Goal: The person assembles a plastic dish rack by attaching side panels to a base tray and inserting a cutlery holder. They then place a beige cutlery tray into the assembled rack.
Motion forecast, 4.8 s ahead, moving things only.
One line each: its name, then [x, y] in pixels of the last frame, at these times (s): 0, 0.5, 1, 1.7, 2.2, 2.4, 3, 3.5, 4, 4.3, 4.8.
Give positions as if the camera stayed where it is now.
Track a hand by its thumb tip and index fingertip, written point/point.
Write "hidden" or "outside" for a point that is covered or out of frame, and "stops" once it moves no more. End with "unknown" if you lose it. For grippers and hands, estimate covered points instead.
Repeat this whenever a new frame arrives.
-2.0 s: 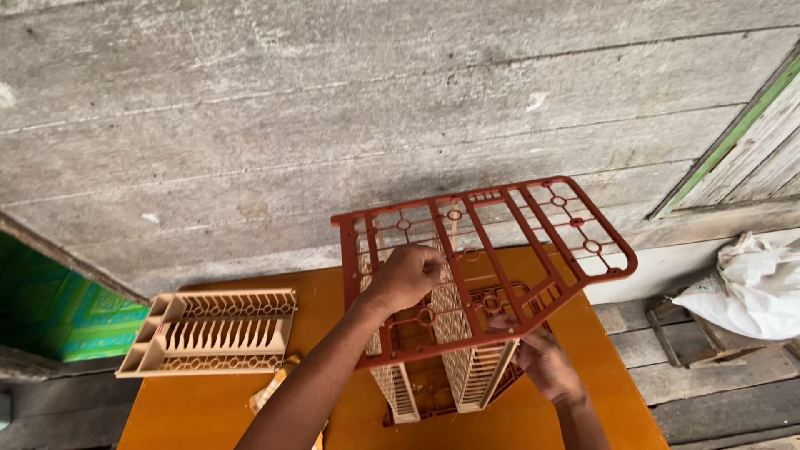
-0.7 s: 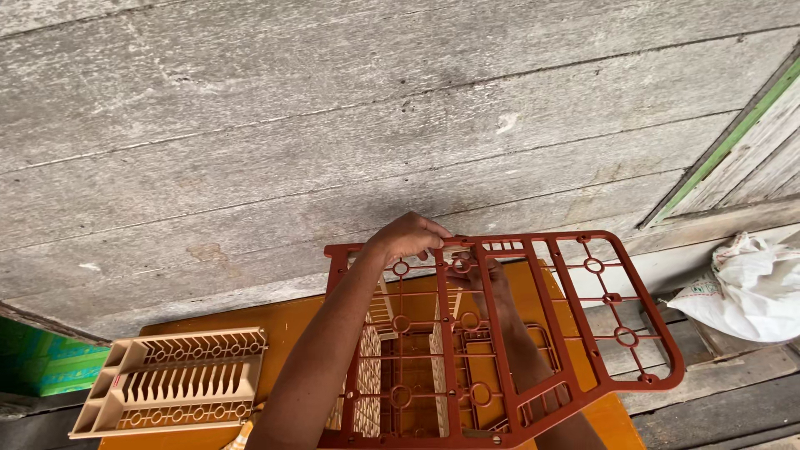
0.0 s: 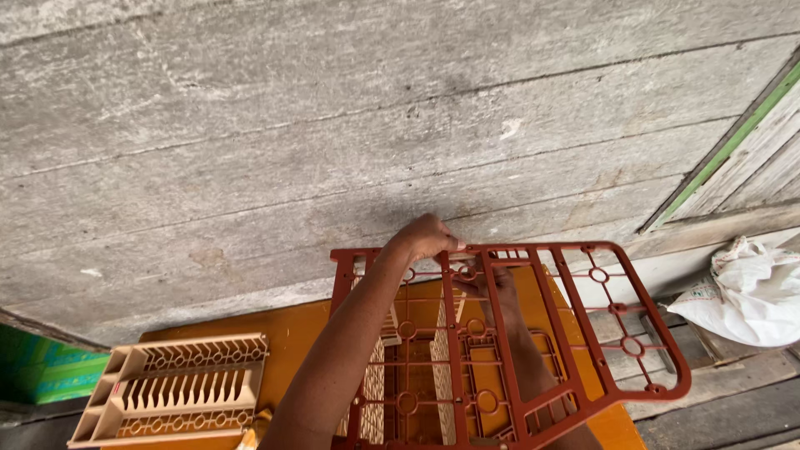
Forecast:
red and beige plastic dish rack: [460, 355] [457, 353] [457, 361] [453, 357] [449, 356] [447, 354] [461, 357] [443, 369] [440, 363] [443, 358] [453, 356]
left hand: [461, 249]/[453, 248] [460, 248]/[447, 249] [458, 247]/[449, 250] [457, 247]/[447, 256] [462, 256]/[458, 257] [464, 257]/[461, 257] [460, 248]/[454, 254] [446, 260]/[437, 262] [432, 249]/[428, 257] [460, 248]/[448, 250] [462, 243]/[458, 253]
right hand: [476, 273]/[473, 272] [537, 332]/[516, 330] [737, 343]/[739, 326] [469, 258]/[468, 252] [467, 266]/[469, 260] [470, 270]/[470, 264] [472, 258]/[472, 243] [435, 320]/[454, 320] [432, 315]/[448, 317] [433, 313]/[451, 315] [472, 255]/[476, 247]

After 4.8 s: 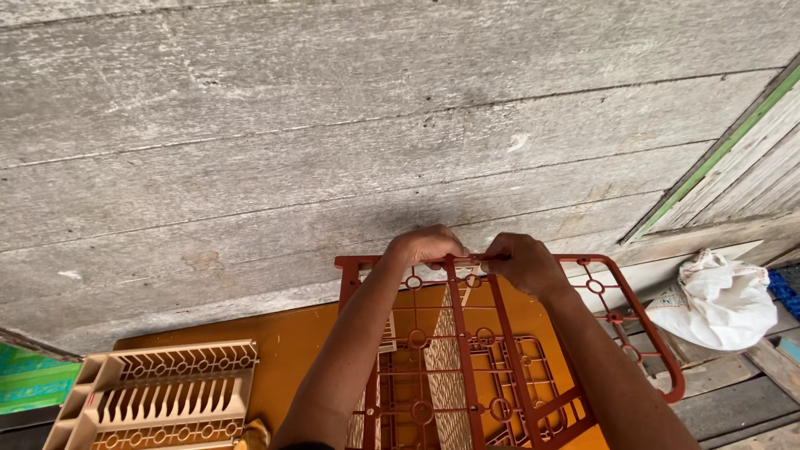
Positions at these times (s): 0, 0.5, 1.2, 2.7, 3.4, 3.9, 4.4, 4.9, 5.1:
red and beige plastic dish rack: [460, 365] [456, 364] [469, 358] [455, 348] [447, 349] [447, 348] [436, 347] stops
left hand: [470, 253]/[464, 262] [471, 264]/[465, 266] [468, 251]/[454, 233] [485, 439]/[469, 377] [473, 434]/[466, 376] [467, 434]/[464, 376] [466, 431]/[462, 374] [465, 435]/[460, 376] [462, 441]/[462, 381]
right hand: [483, 265]/[486, 257] [480, 274]/[486, 268] [476, 252]/[487, 253] [476, 432]/[485, 436] [495, 418]/[517, 422] [503, 409]/[522, 414] [476, 411]/[499, 393] [490, 403]/[500, 405] [490, 401]/[503, 399]

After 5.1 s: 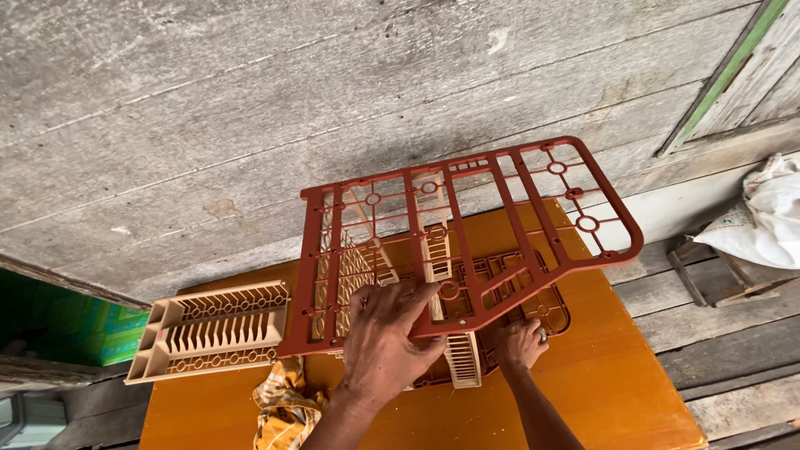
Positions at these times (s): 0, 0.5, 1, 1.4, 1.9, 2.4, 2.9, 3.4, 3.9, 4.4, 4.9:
red and beige plastic dish rack: [435, 278] [436, 277] [395, 273] [398, 297] [392, 311] [392, 301] [401, 300] [399, 303] [401, 298] [401, 295] [400, 291]
left hand: [441, 340]/[434, 283] [441, 338]/[430, 284] [347, 337]/[323, 300] [308, 371]/[294, 349] [326, 392]/[309, 373] [330, 369]/[321, 353] [404, 397]/[402, 391] [508, 344]/[522, 326] [508, 348]/[519, 328] [509, 347]/[515, 321] [509, 345]/[515, 323]
right hand: [508, 328]/[522, 327] [504, 332]/[518, 317] [534, 285]/[542, 282] [538, 246]/[535, 221] [505, 284]/[500, 259] [511, 298]/[499, 280] [533, 333]/[536, 319] [544, 330]/[540, 326] [545, 327]/[542, 323] [547, 338]/[544, 326] [547, 338]/[543, 328]

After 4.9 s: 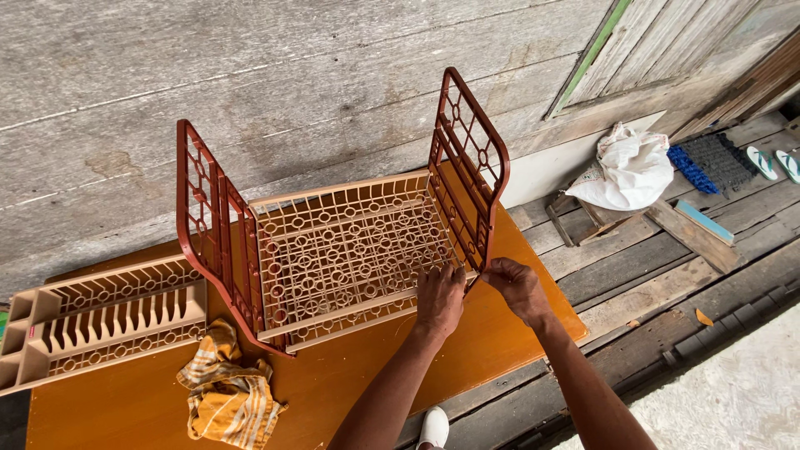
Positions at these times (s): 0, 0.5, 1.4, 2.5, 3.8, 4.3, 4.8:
left hand: [454, 291]/[458, 271] [463, 282]/[458, 281] [415, 182]/[429, 173] [413, 184]/[430, 163] [453, 293]/[455, 283] stops
right hand: [486, 279]/[482, 272] [480, 282]/[478, 273] [489, 276]/[491, 275] [487, 290]/[486, 288] [481, 289]/[479, 281] stops

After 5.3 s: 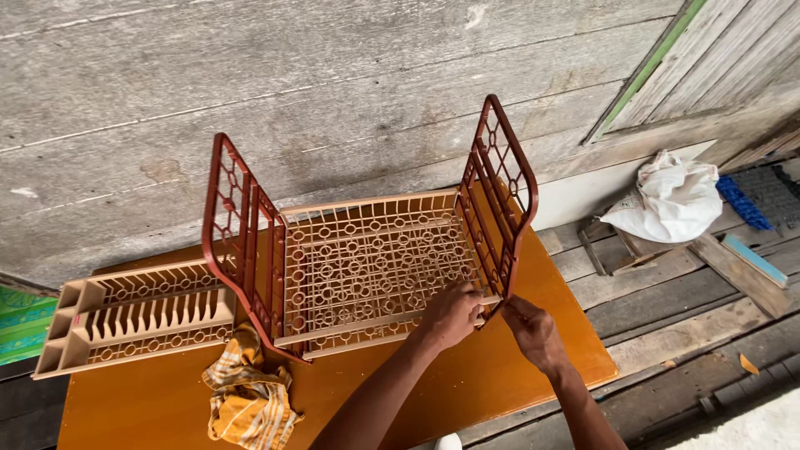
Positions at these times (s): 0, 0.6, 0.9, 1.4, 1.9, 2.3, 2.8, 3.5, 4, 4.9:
red and beige plastic dish rack: [375, 267] [371, 267] [372, 273] [371, 285] [379, 285] [371, 280] [383, 273] [387, 257] [428, 238] [353, 283]
left hand: [478, 307]/[483, 301] [483, 314]/[484, 308] [483, 321]/[479, 314] [438, 219]/[434, 198] [447, 205]/[453, 197] [437, 206]/[450, 193] [290, 284]/[281, 270] [277, 315]/[277, 316] [373, 342]/[383, 348] [212, 254]/[240, 246]
right hand: [506, 311]/[501, 305] [510, 315]/[503, 307] [525, 297]/[505, 308] [498, 275]/[495, 244] [491, 256]/[484, 234] [497, 254]/[484, 237] [501, 272]/[486, 256] [518, 256]/[504, 233] [463, 183]/[459, 167] [385, 252]/[370, 232]

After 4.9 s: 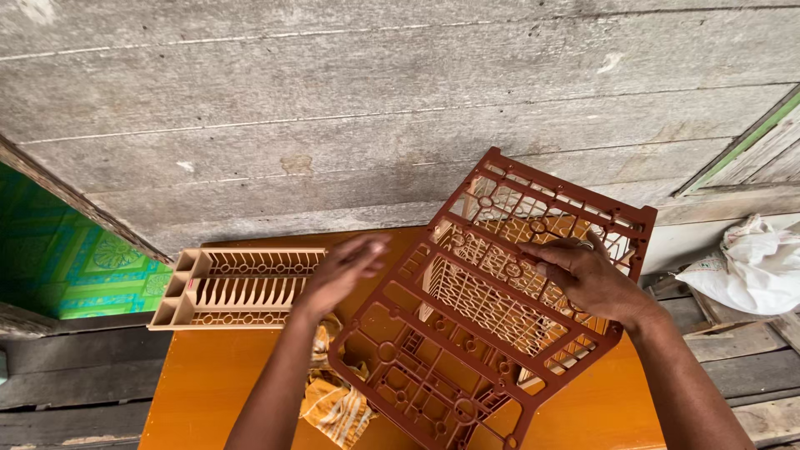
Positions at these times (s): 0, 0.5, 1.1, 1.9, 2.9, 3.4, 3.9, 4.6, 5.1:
red and beige plastic dish rack: [494, 294] [490, 297] [497, 303] [506, 308] [511, 303] [539, 304] [542, 307] stops
left hand: [374, 247]/[384, 243] [443, 232]/[436, 234] [431, 229]/[434, 231] [436, 233]/[437, 233] [449, 232]/[449, 234] [467, 236]/[467, 236] [469, 236]/[469, 238] [472, 240]/[475, 243] [471, 242]/[470, 249]
right hand: [535, 270]/[514, 248] [508, 253]/[486, 237] [465, 260]/[443, 240] [474, 274]/[439, 250] [687, 288]/[671, 286] [689, 303]/[671, 290] [691, 307]/[675, 301] [686, 298]/[673, 287] [683, 295]/[673, 287]

